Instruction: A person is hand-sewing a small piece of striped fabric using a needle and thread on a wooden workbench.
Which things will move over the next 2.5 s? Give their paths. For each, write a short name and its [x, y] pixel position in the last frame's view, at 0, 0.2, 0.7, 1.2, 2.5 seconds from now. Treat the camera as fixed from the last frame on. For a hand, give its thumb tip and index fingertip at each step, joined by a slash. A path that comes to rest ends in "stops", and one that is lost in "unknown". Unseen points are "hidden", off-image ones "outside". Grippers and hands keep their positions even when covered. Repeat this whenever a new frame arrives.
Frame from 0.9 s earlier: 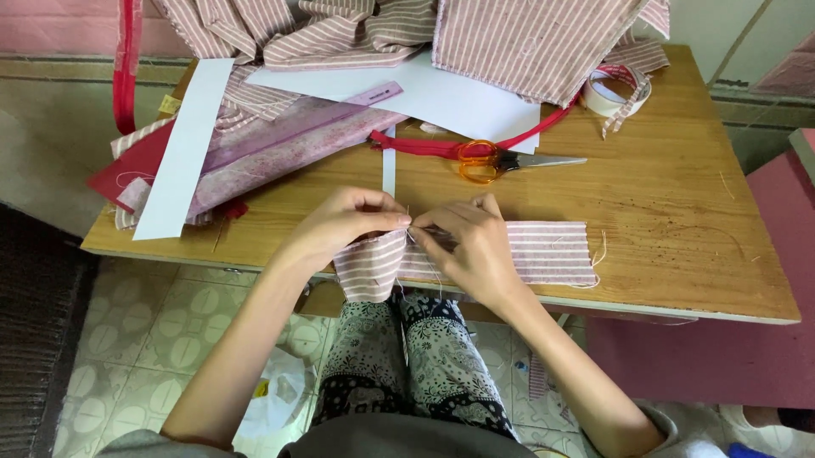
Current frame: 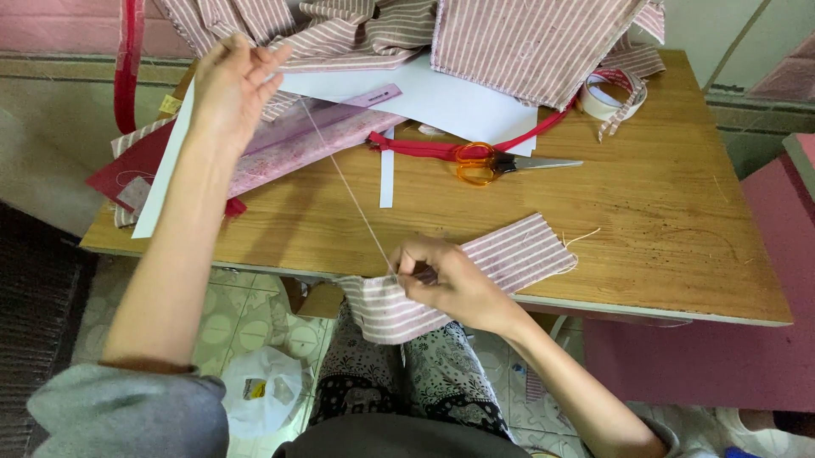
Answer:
small pink striped fabric strip: [458, 276] [463, 283] [474, 276] [491, 270] [480, 271]
sewing needle with white thread: [242, 43] [209, 29] [149, 48] [419, 253] [430, 226]
left hand: [249, 38]/[258, 50] [214, 30]/[221, 35] [182, 59]/[182, 46] [417, 261]/[421, 258] [411, 218]/[421, 243]
right hand: [406, 284]/[410, 290] [400, 305]/[403, 307] [416, 265]/[411, 268] [438, 249]/[432, 250] [440, 244]/[436, 239]

